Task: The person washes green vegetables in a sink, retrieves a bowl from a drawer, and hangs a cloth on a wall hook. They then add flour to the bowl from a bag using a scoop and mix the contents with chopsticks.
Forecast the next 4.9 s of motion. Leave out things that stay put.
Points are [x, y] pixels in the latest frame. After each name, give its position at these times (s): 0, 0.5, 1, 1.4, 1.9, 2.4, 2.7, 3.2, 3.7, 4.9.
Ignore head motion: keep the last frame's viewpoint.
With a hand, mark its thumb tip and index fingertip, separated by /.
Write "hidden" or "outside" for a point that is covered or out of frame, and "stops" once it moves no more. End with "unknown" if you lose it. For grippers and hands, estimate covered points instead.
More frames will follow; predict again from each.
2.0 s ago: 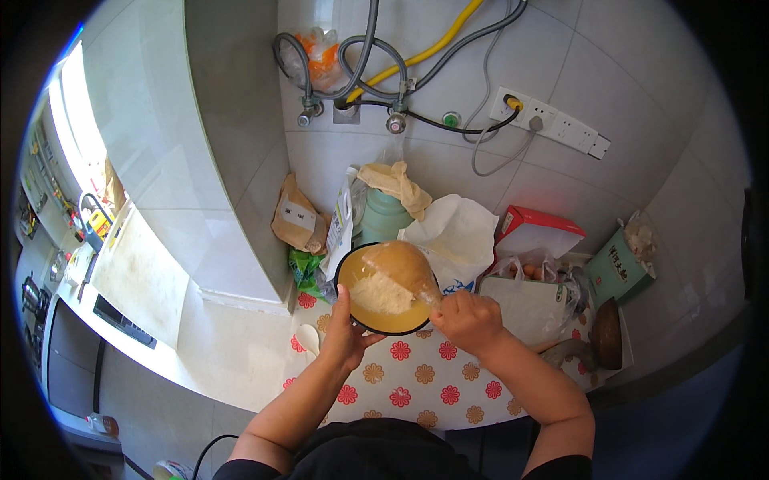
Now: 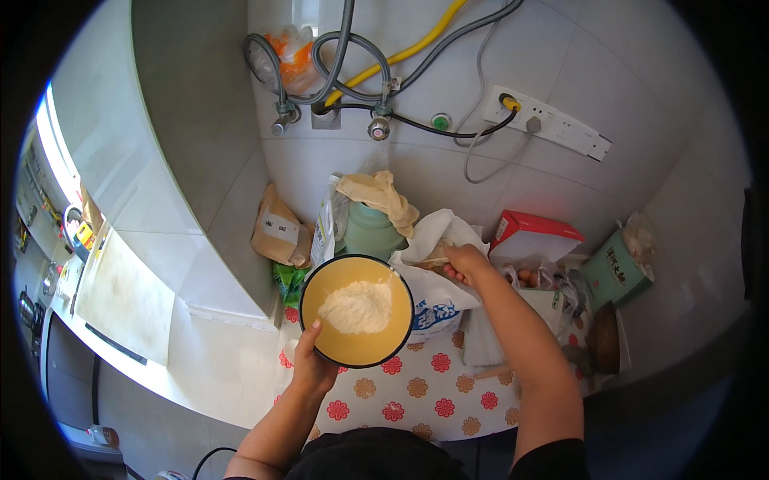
yellow enamel bowl with dark rim: [357, 311] [360, 316] [374, 315] [369, 320] [373, 317] [372, 321] [373, 322] [377, 319] [374, 318] [147, 431]
flour scoop: [435, 256] [462, 238] [416, 273] [417, 265] [422, 266] [410, 277] [408, 285] [467, 232] [447, 266] hidden
left hand: [317, 320]/[334, 306] [319, 321]/[338, 307] [332, 310]/[352, 302] [330, 313]/[351, 306] [329, 310]/[355, 303] [330, 313]/[355, 307] [331, 314]/[355, 308] [333, 313]/[355, 307] [326, 313]/[351, 306] [147, 430]/[162, 414]
right hand: [443, 252]/[444, 266] [489, 246]/[497, 254] [453, 304]/[473, 314] [457, 293]/[466, 307] [461, 299]/[476, 312] [449, 311]/[468, 320] [447, 316]/[466, 324] [495, 257]/[497, 274] [481, 251]/[490, 263] [192, 417]/[181, 379]

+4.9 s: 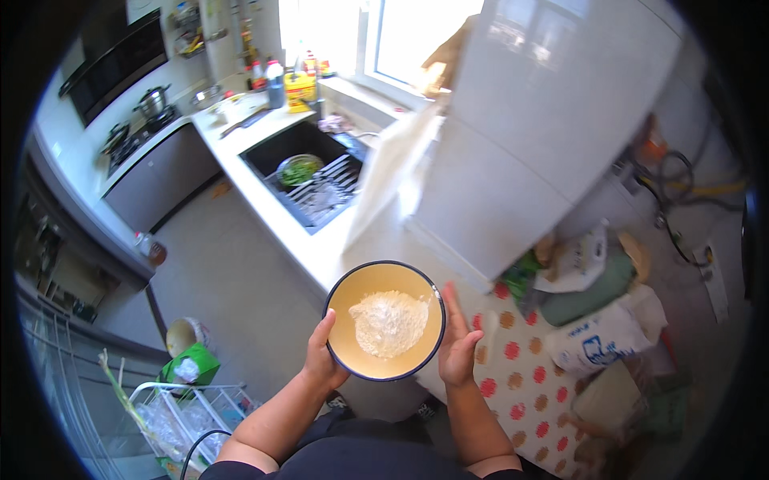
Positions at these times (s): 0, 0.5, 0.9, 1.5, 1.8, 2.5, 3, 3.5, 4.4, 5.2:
yellow enamel bowl with dark rim: [384, 320] [218, 244] [189, 180] [211, 143] [222, 135] stops
dark dish rack drawer: hidden [226, 179] [226, 179] hidden hidden hidden hidden [216, 165] [198, 177] [186, 175]
left hand: [331, 310]/[362, 304] [197, 260]/[221, 254] [172, 200]/[191, 200] [202, 152]/[213, 162] [215, 143]/[223, 154] [222, 142]/[227, 147] [204, 152]/[203, 153] [198, 137]/[210, 143] [180, 147]/[180, 169] [181, 154]/[183, 159]
right hand: [483, 334]/[444, 288] [278, 221]/[274, 210] [237, 161]/[237, 167] [231, 160]/[231, 161] [238, 154]/[239, 154] [239, 157]/[242, 159] [208, 162]/[207, 163] [208, 162]/[206, 161] [182, 171]/[183, 175] [192, 176]/[195, 179]

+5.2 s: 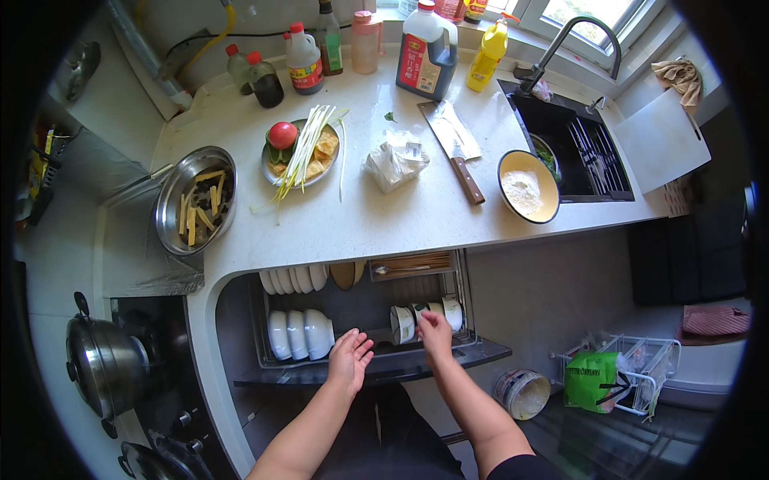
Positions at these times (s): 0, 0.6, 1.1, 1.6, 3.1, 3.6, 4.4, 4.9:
dark dish rack drawer: [367, 336] [367, 336] [367, 336] [365, 335] [353, 264] [372, 268] hidden hidden
pair of wooden chopsticks: hidden hidden hidden [461, 352] [403, 281] [411, 307] [601, 246] [596, 185]
left hand: [352, 332]/[358, 330] [363, 278]/[380, 277] [374, 273]/[386, 275] [326, 373]/[331, 375] [260, 277]/[303, 246] [409, 310]/[414, 303] [600, 227]/[605, 240] [593, 177]/[590, 188]
right hand: [418, 318]/[422, 313] [418, 266]/[418, 260] [414, 272]/[416, 269] [450, 357]/[449, 349] [404, 280]/[400, 276] [408, 318]/[403, 311] [612, 237]/[613, 224] [599, 217]/[607, 194]

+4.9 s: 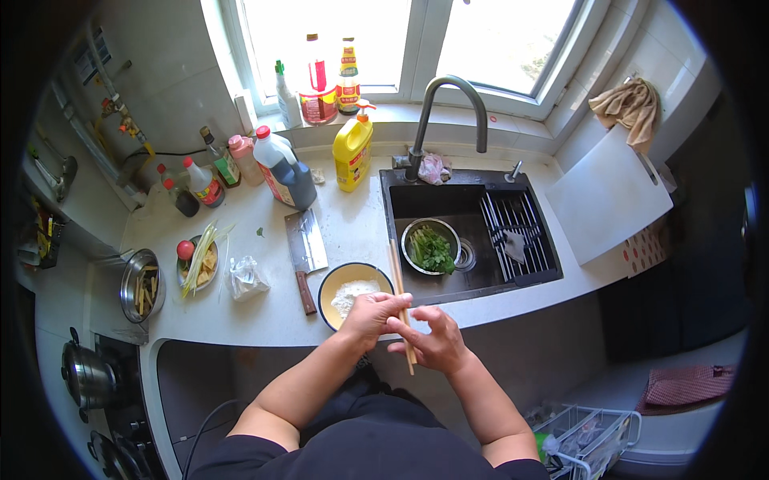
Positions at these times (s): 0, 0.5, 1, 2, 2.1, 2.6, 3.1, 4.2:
yellow enamel bowl with dark rim: [353, 294] [356, 305] [402, 258] [506, 196] [513, 199] [484, 197] [476, 209] [475, 219]
pair of wooden chopsticks: [401, 307] [426, 277] [476, 247] [513, 264] [511, 265] [515, 255] [544, 215] [509, 179]
left hand: [406, 295]/[407, 306] [335, 320]/[329, 320] [395, 289]/[381, 272] [500, 213]/[502, 205] [506, 215]/[505, 204] [486, 218]/[479, 205] [477, 228]/[463, 218] [476, 233]/[460, 226]
right hand: [395, 343]/[395, 322] [449, 265]/[438, 270] [515, 226]/[500, 234] [504, 222]/[503, 231] [500, 222]/[497, 228] [499, 255]/[496, 246] [543, 187]/[540, 192] [509, 183]/[503, 179]

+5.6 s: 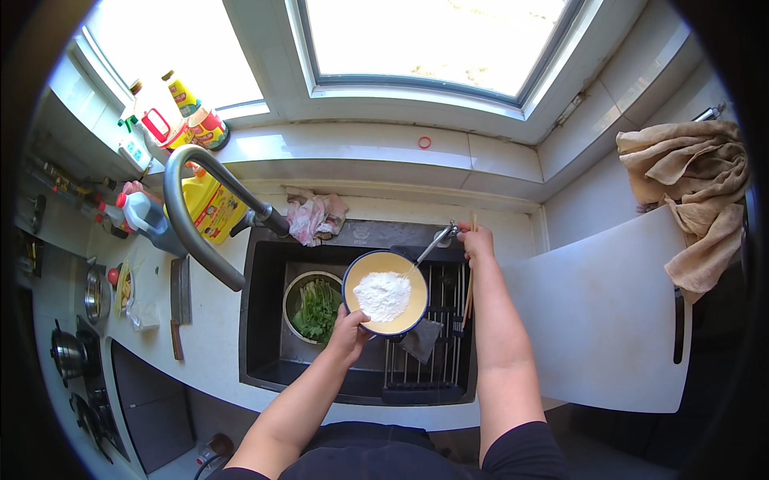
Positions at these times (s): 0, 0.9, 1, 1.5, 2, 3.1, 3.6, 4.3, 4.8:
yellow enamel bowl with dark rim: [384, 293] [403, 292] [401, 291] [382, 303] [319, 348] [283, 351] [288, 350] stops
pair of wooden chopsticks: [470, 274] [466, 235] [464, 232] [479, 293] [328, 401] [304, 397] [306, 418] [310, 413] [330, 421]
left hand: [367, 318]/[361, 297] [381, 316]/[380, 292] [377, 317]/[377, 294] [356, 329]/[364, 304] [276, 341]/[308, 331] [239, 340]/[271, 332] [245, 341]/[277, 332] [244, 338]/[275, 329] [249, 343]/[281, 333]
right hand: [458, 237]/[459, 225] [457, 234]/[458, 227] [456, 233]/[459, 228] [475, 231]/[475, 235] [331, 394]/[328, 388] [292, 392]/[293, 389] [291, 406]/[292, 404] [293, 406]/[294, 401] [313, 410]/[314, 408]

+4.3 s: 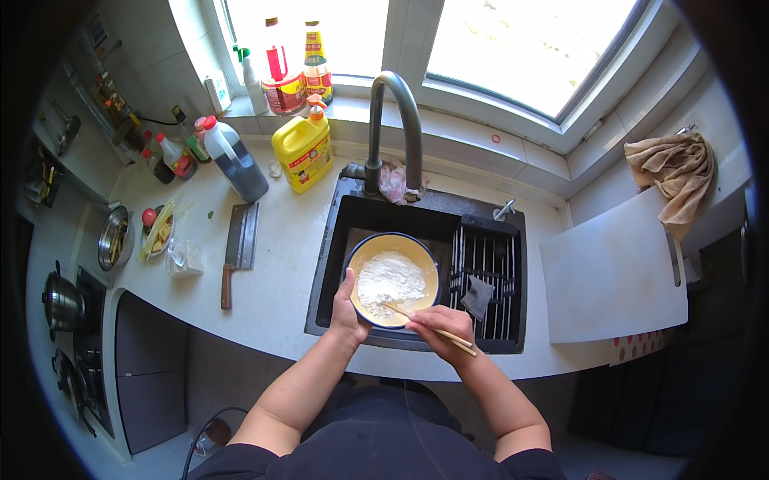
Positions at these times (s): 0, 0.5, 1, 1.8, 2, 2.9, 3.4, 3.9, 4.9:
yellow enamel bowl with dark rim: [390, 281] [394, 284] [412, 292] [418, 279] [428, 274] [437, 268] [434, 269] [434, 270] [442, 274]
pair of wooden chopsticks: [430, 328] [448, 334] [469, 310] [479, 305] [480, 305] [476, 289] [502, 287] [489, 293] [501, 282]
left hand: [348, 267]/[374, 264] [355, 271]/[380, 269] [373, 278]/[396, 277] [381, 265]/[401, 265] [392, 260]/[409, 261] [403, 255]/[417, 257] [399, 256]/[416, 257] [399, 256]/[416, 257] [408, 258]/[424, 261]
right hand: [412, 324]/[415, 317] [430, 326]/[433, 322] [454, 300]/[458, 297] [465, 298]/[467, 295] [467, 300]/[468, 296] [466, 284]/[467, 282] [491, 280]/[492, 277] [477, 287]/[478, 284] [489, 274]/[491, 269]

